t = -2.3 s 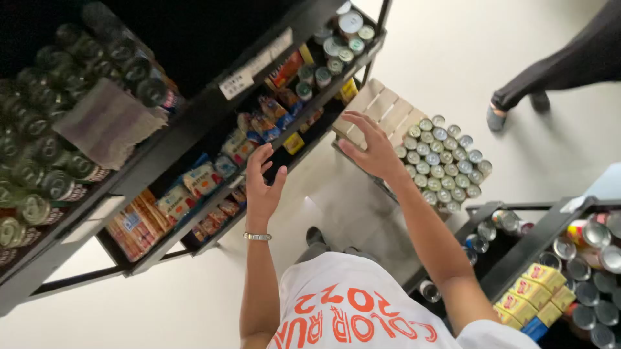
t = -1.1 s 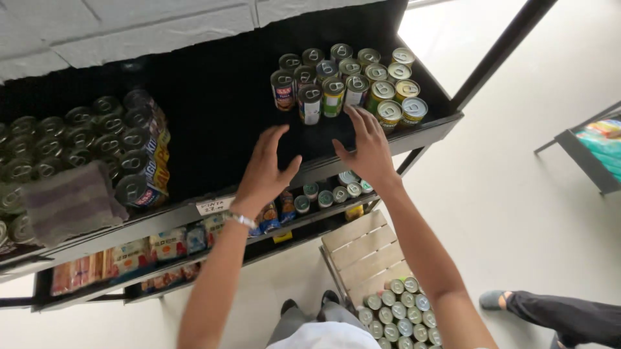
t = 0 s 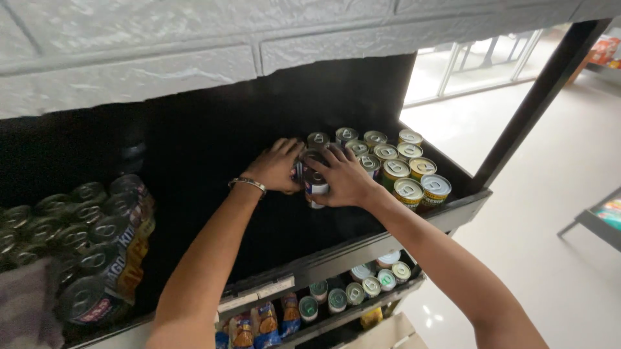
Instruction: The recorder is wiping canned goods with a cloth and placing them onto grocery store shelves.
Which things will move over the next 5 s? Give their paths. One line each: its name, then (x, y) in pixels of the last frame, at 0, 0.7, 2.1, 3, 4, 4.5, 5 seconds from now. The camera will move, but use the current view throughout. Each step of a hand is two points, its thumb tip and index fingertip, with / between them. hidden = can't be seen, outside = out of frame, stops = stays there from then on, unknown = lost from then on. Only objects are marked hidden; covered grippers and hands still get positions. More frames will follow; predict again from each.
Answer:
pair of white-labelled cans: (294, 163) (295, 162) (279, 186) outside outside outside outside
pair of cans, white and multicoloured labels: (315, 179) (315, 182) (355, 177) outside outside (458, 348) outside
left hand: (300, 188)/(302, 145) (304, 184)/(301, 165) (290, 205)/(293, 181) outside outside outside/(425, 337) outside/(454, 347)
right hand: (308, 198)/(305, 160) (309, 204)/(305, 160) (335, 210)/(340, 170) outside outside outside/(450, 337) (465, 342)/(459, 330)

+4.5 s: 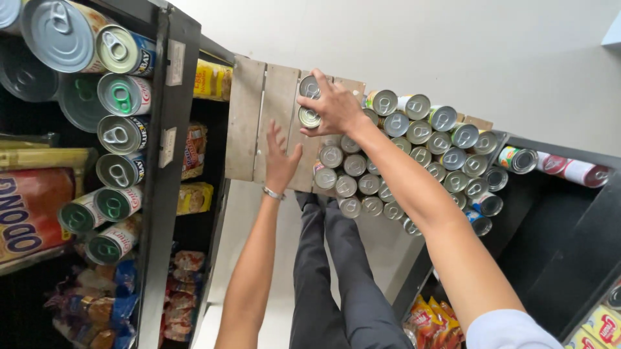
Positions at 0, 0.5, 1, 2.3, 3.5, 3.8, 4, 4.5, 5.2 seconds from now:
pair of cans, white and multicoloured labels: (310, 102) (315, 101) (320, 109) (318, 133) hidden hidden hidden hidden hidden
left hand: (301, 146)/(272, 119) (315, 137)/(306, 106) (309, 147)/(306, 118) (287, 174)/(277, 147) unknown
right hand: (303, 129)/(296, 98) (311, 93)/(304, 77) (325, 82)/(327, 72) (348, 139)/(347, 118) unknown

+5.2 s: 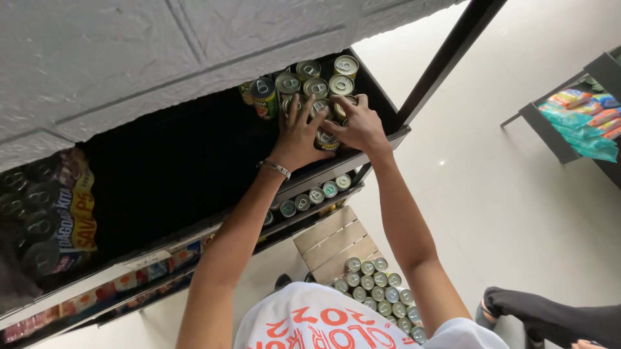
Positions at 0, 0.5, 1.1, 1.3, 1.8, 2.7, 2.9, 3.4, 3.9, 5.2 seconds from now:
white-labelled can: (292, 109) (294, 109) (286, 107) (284, 105) (285, 110) (268, 120) (319, 177) (378, 255) (346, 239) (347, 236)
bunch of green and yellow cans: (342, 110) (335, 114) (339, 112) (335, 112) (329, 110) (353, 109) (394, 153) (436, 280) (365, 257) (355, 248)
left hand: (331, 154)/(328, 110) (298, 128)/(302, 103) (291, 121)/(297, 106) (289, 121)/(288, 104) (298, 120)/(287, 104) (286, 129)/(267, 97) (322, 193)/(305, 143) (371, 265)/(377, 242) (347, 243)/(339, 229) (350, 243)/(346, 230)
right hand: (320, 123)/(331, 101) (309, 109)/(333, 108) (316, 108)/(338, 102) (310, 109)/(335, 109) (303, 108)/(328, 105) (339, 111)/(365, 91) (384, 159)/(420, 138) (422, 284)/(446, 272) (358, 263)/(370, 252) (352, 249)/(355, 243)

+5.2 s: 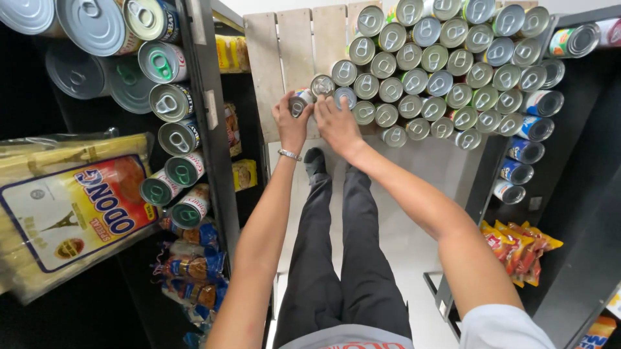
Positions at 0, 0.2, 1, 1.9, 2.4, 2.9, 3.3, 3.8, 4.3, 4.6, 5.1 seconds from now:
white-labelled can: (301, 102) (304, 102) (302, 118) (302, 118) (302, 118) (302, 118) (302, 118) (302, 118) hidden hidden hidden
bunch of green and yellow cans: (330, 99) (331, 101) (329, 116) stops
left hand: (315, 106)/(293, 91) (303, 102)/(296, 91) (282, 135)/(259, 119) unknown
right hand: (322, 115)/(318, 101) (326, 116)/(318, 105) (348, 161)/(376, 124) unknown

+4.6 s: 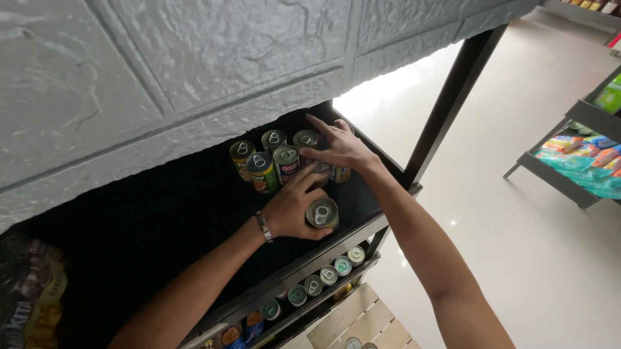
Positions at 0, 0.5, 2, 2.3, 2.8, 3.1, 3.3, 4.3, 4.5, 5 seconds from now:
pair of green juice cans: (319, 204) (316, 206) (328, 196) (330, 200) (329, 194) (318, 193) (305, 203) (432, 298) (431, 287) (399, 292)
pair of green and orange cans: (317, 140) (320, 137) (322, 146) (322, 145) (323, 140) (324, 139) (325, 136) outside (489, 337) (428, 312)
left hand: (332, 233)/(326, 198) (321, 235)/(321, 194) (343, 213)/(326, 185) (344, 225)/(326, 195) (346, 219)/(326, 189) (333, 219)/(312, 189) (325, 228)/(298, 194) (445, 306)/(422, 292) (443, 295)/(425, 284) (406, 299)/(395, 289)
right hand: (303, 153)/(309, 121) (299, 138)/(311, 128) (319, 162)/(317, 137) (313, 159)/(313, 133) (308, 151)/(316, 135) (310, 151)/(318, 128) (312, 152)/(323, 122) outside/(531, 348) (476, 339)/(487, 328) (415, 325)/(417, 308)

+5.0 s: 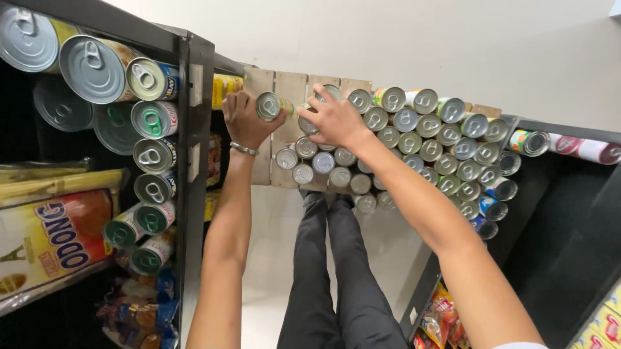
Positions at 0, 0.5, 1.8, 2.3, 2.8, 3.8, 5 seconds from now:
pair of green juice cans: (267, 107) (282, 113) (278, 119) (275, 137) (251, 167) stops
pair of green and orange cans: (318, 109) (320, 91) (319, 97) (316, 116) (261, 249) hidden hidden
left hand: (283, 107)/(257, 108) (297, 121)/(277, 107) (270, 118)/(268, 107) (270, 153)/(263, 142) outside/(157, 340) unknown
right hand: (312, 135)/(302, 112) (313, 121)/(303, 96) (302, 104)/(288, 101) (314, 145)/(297, 125) (259, 285)/(251, 227) unknown

